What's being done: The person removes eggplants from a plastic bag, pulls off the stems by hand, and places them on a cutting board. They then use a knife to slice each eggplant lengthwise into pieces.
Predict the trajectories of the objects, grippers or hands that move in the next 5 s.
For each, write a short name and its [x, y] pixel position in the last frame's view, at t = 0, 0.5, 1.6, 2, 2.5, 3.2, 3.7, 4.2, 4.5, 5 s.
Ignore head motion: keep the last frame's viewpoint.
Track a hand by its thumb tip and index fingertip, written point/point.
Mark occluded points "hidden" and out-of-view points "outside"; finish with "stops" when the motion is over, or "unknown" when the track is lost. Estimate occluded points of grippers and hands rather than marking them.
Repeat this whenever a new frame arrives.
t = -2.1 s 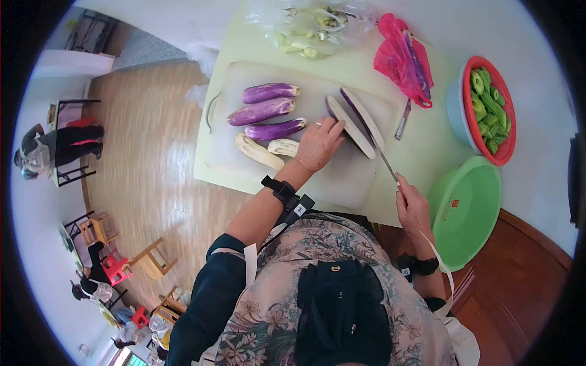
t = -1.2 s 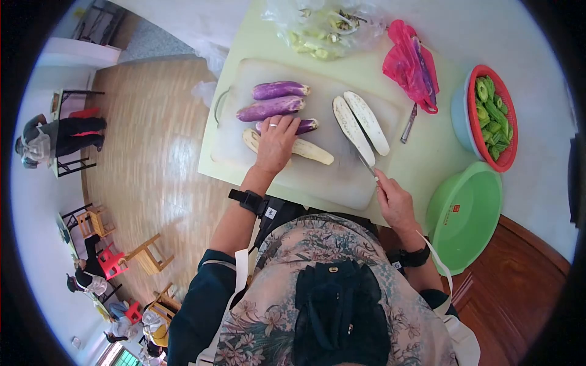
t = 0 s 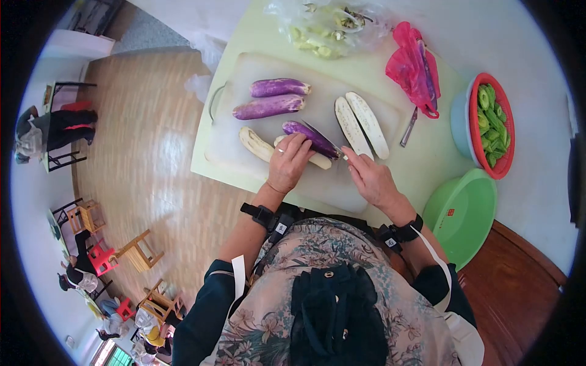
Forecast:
small kitchen knife: [333, 147] [331, 148] [316, 138] [308, 134] [301, 132] [308, 137] [318, 146] [328, 151] [338, 156] [355, 168]
right hand: [351, 167]/[346, 147] [349, 167]/[341, 146] [342, 156]/[326, 135] [335, 153]/[320, 134] [328, 150]/[322, 138] [327, 155]/[327, 144] [349, 164]/[333, 144] [360, 172]/[348, 153] [370, 181]/[353, 159] [381, 195]/[369, 173]

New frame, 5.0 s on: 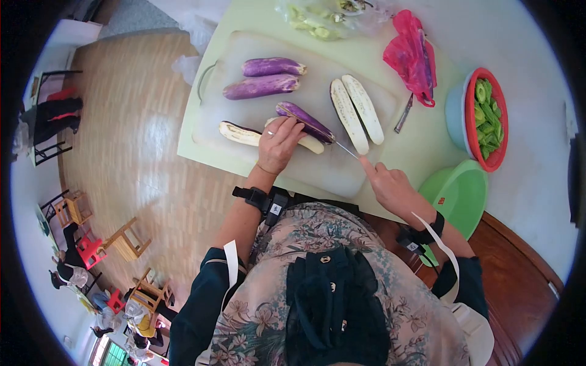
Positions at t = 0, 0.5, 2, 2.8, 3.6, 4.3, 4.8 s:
small kitchen knife: [351, 153] [361, 160] [315, 127] [362, 159] [311, 127] [320, 135] [311, 124]
right hand: [376, 181]/[365, 158] [387, 185]/[376, 167] [334, 147]/[327, 129] [388, 184]/[378, 166] [333, 150]/[326, 130] [343, 157]/[335, 137] [333, 151]/[324, 131]

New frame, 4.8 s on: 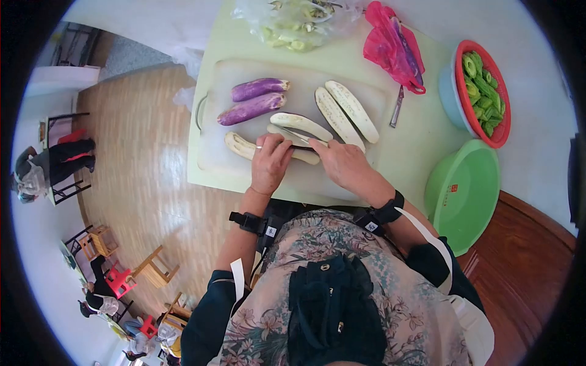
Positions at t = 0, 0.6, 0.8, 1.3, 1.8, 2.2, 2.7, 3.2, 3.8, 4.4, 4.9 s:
small kitchen knife: [300, 136] [296, 134] [301, 134] [326, 137] [320, 162] [337, 160] [349, 152] [375, 145] [389, 132] [385, 128] [387, 124]
slim dark purple eggplant: [299, 130] [297, 129] [298, 129] [302, 128] [303, 127] [303, 126] [320, 113] stops
large purple eggplant: [252, 108] [252, 108] [252, 108] [252, 108] [252, 108] [252, 108] [252, 108] [256, 103] [249, 127] [247, 121] [247, 121]
curved eggplant half: [244, 147] [244, 147] [244, 147] [244, 147] [250, 152] [276, 142] [302, 129] [305, 142] stops
slim eggplant half: [300, 156] [300, 156] [300, 156] [300, 156] [300, 156] [307, 143] [326, 133] stops
left hand: [290, 151]/[289, 142] [291, 151]/[290, 143] [291, 151]/[290, 143] [288, 151]/[287, 143] [256, 150]/[239, 134] [300, 162]/[284, 133] [308, 150]/[298, 119] [250, 118]/[247, 98] [242, 136]/[246, 121] [216, 134]/[212, 119] [235, 147]/[235, 129]
right hand: [326, 157]/[315, 140] [322, 153]/[309, 134] [325, 154]/[312, 136] [348, 156]/[338, 140] [344, 175]/[334, 165] [354, 173]/[344, 161] [371, 172]/[364, 158] [379, 166]/[378, 145] [392, 154]/[396, 136] [370, 145]/[370, 142] [374, 145]/[376, 135]

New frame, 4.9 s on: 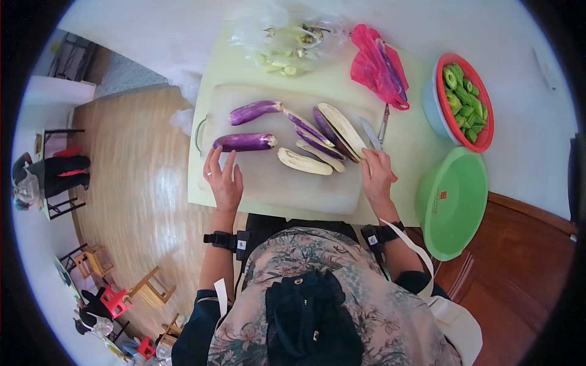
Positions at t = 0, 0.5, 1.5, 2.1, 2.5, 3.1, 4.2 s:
small kitchen knife: [375, 141] [373, 139] [386, 141] [306, 158] [249, 163] stops
large purple eggplant: [244, 143] [244, 143] [242, 156] stops
right hand: [364, 161]/[365, 152] [371, 161]/[372, 149] [388, 163]/[392, 149] [313, 171]/[309, 158] [258, 173]/[258, 163] [259, 172]/[261, 161] [260, 172]/[265, 166]

